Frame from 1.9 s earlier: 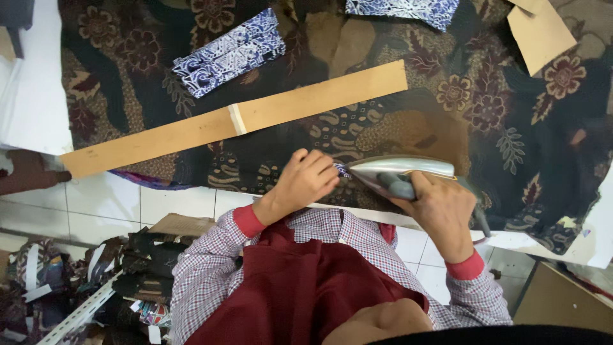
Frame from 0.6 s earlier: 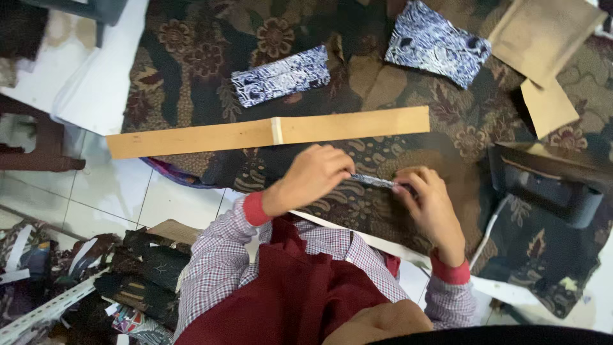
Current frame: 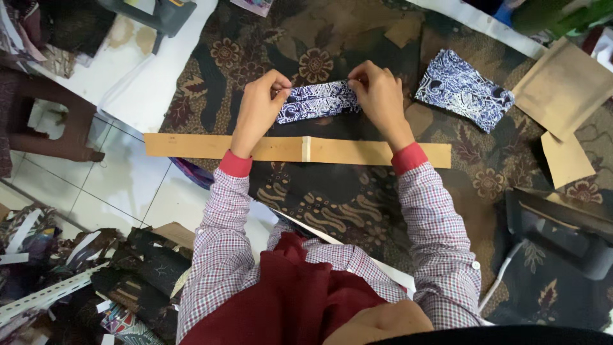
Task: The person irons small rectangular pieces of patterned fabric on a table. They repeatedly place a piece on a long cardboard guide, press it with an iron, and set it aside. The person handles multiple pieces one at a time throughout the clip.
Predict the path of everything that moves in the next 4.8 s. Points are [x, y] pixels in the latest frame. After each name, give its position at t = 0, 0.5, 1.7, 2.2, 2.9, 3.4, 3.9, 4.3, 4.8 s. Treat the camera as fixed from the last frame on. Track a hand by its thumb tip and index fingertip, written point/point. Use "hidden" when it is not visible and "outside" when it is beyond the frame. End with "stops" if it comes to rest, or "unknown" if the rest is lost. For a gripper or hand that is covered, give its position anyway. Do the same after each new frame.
long cardboard strip: [306, 149] [306, 149] [306, 149] [306, 149] [323, 151] [337, 180] [349, 185] stops
blue and white patterned fabric piece: hidden hidden [480, 88] [490, 140] [430, 218] stops
left hand: [289, 90]/[286, 83] [286, 89]/[285, 84] [459, 90]/[458, 90] [454, 170]/[455, 165] [405, 175]/[425, 145] [413, 214]/[437, 192] [395, 225]/[415, 204] [388, 219]/[406, 199] [379, 212]/[394, 192]
right hand: [349, 81]/[353, 76] [348, 74]/[350, 71] [413, 244]/[415, 234] [471, 233]/[512, 220] [393, 250]/[427, 216] [470, 250]/[504, 231] [466, 243]/[481, 238] [474, 239]/[496, 234] [469, 237]/[492, 236]

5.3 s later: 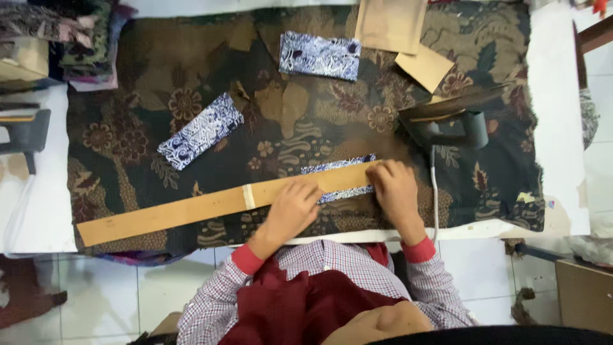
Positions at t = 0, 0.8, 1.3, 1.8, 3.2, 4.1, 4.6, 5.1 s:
grey clothes iron: [447, 120] [447, 120] [447, 120] [447, 120] [394, 182] [349, 153] [365, 191] [337, 193]
left hand: [314, 209]/[320, 194] [336, 194]/[332, 189] [333, 184]/[342, 160] [348, 193]/[351, 164] [346, 191]/[351, 172] [317, 196]/[310, 195] [309, 195]/[304, 192] [283, 200]/[285, 178]
right hand: [371, 176]/[370, 171] [375, 187]/[377, 181] [373, 187]/[373, 165] [372, 185]/[367, 167] [386, 177]/[409, 177] [347, 165]/[364, 150] [366, 206]/[380, 195] [340, 208]/[352, 193]

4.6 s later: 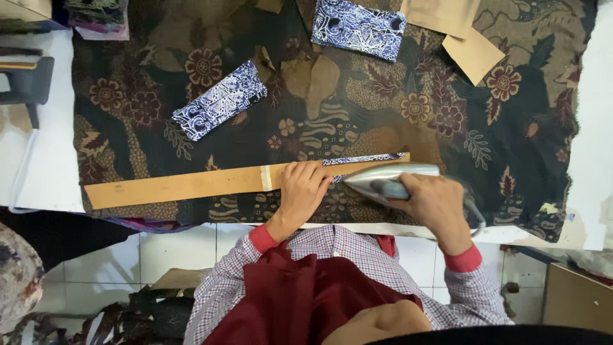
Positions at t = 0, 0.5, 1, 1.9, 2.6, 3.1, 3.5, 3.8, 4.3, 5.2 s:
grey clothes iron: [395, 185] [366, 183] [498, 138] [504, 141] stops
long cardboard strip: [265, 178] [265, 178] [262, 179] [263, 157] [264, 162] stops
blue and white patterned fabric piece: [362, 164] [361, 164] [365, 172] [372, 175] [377, 173] [377, 175] [374, 184] [369, 191] [366, 191] [359, 190]
left hand: [330, 179]/[325, 175] [302, 181]/[308, 158] [312, 189]/[315, 158] [289, 167]/[284, 132] [356, 194]/[360, 185] [352, 189]/[358, 185] [352, 195]/[355, 186] [348, 199]/[350, 193] [345, 190]/[348, 185] [355, 207]/[372, 191]
right hand: [388, 199]/[404, 189] [361, 197]/[376, 184] [487, 147]/[490, 147] [398, 191]/[400, 184] [391, 194]/[395, 179] [422, 182]/[429, 177] [390, 201]/[389, 190] [388, 203]/[387, 186] [392, 194]/[395, 191] [393, 193]/[400, 193]

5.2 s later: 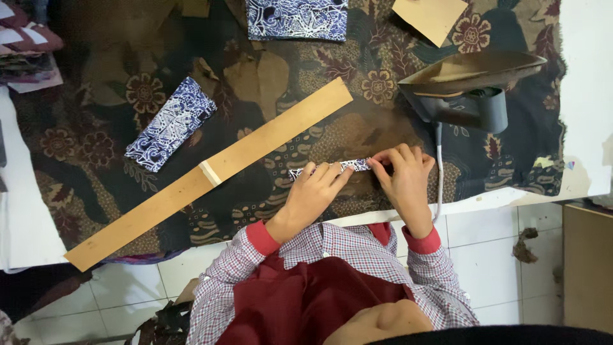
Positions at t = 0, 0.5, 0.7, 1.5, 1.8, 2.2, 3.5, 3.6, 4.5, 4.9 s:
grey clothes iron: [463, 92] [463, 92] [463, 92] [407, 164] [396, 167] [393, 171] [359, 173] [348, 174] [379, 168] [488, 96]
blue and white patterned fabric piece: [333, 169] [332, 171] [331, 171] [340, 170] [340, 171] [335, 175] [310, 180] [300, 183] [324, 172] [332, 166]
left hand: [334, 186]/[347, 166] [348, 194]/[350, 165] [346, 191]/[349, 165] [337, 191]/[346, 173] [324, 180]/[325, 167] [315, 183]/[308, 173] [302, 179]/[291, 177] [293, 176]/[287, 171] [298, 175]/[295, 173] [299, 168]/[301, 161]
right hand: [370, 163]/[378, 161] [371, 179]/[375, 164] [351, 201]/[363, 165] [403, 172]/[433, 162] [385, 184]/[415, 174] [384, 185]/[407, 172] [346, 191]/[372, 181] [336, 194]/[360, 182] [360, 178]/[388, 168] [511, 104]/[513, 91]

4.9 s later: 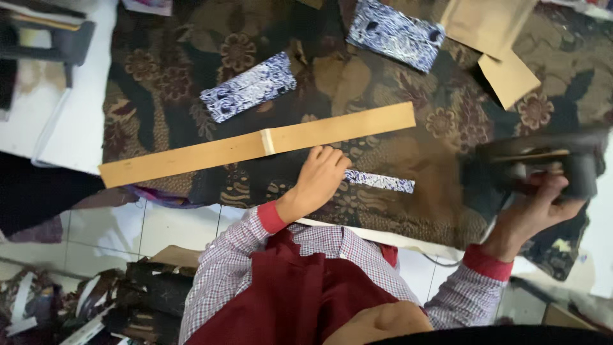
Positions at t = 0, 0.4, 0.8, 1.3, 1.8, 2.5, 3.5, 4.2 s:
grey clothes iron: [536, 165] [537, 144] stops
blue and white patterned fabric piece: [374, 180] [371, 183] [338, 163] [228, 79] [239, 78] hidden hidden hidden
blue and white patterned fabric piece: hidden hidden hidden hidden hidden [414, 12] [433, 15] [383, 160]
left hand: [342, 171]/[346, 165] [342, 176]/[341, 172] [303, 158]/[300, 153] [190, 90]/[188, 84] [213, 91]/[202, 77] [406, 32]/[405, 33] [424, 34]/[427, 33] [360, 157]/[369, 128]
right hand: [560, 177]/[560, 168] [465, 188]/[480, 187] [371, 165]/[369, 158] [264, 50]/[256, 45] [313, 118]/[313, 110] [388, 184]/[381, 182] [409, 177]/[416, 159] [408, 174]/[419, 158]

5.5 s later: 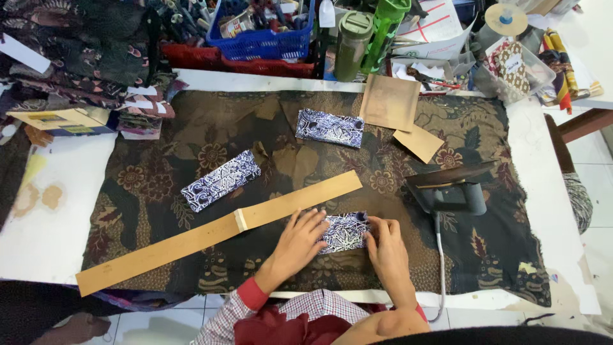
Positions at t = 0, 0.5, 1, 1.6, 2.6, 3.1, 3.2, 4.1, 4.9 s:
long cardboard strip: [240, 220] [240, 218] [235, 226] [236, 251] [247, 249] [248, 247] [248, 247] [240, 245] [250, 242]
blue and white patterned fabric piece: [337, 232] [332, 232] [325, 235] [330, 230] stops
left hand: [325, 244]/[327, 221] [305, 213]/[304, 188] [301, 215]/[299, 190] [312, 230]/[319, 221] [240, 184]/[232, 164] [226, 170]/[221, 160] [227, 170]/[222, 159] [223, 167]/[216, 158] [343, 133]/[343, 130]
right hand: [365, 233]/[370, 218] [353, 239]/[355, 225] [326, 262]/[350, 219] [364, 224]/[379, 203] [366, 230]/[374, 212] [366, 230]/[372, 213] [366, 229]/[371, 212] [363, 229]/[369, 213] [376, 230]/[383, 215]

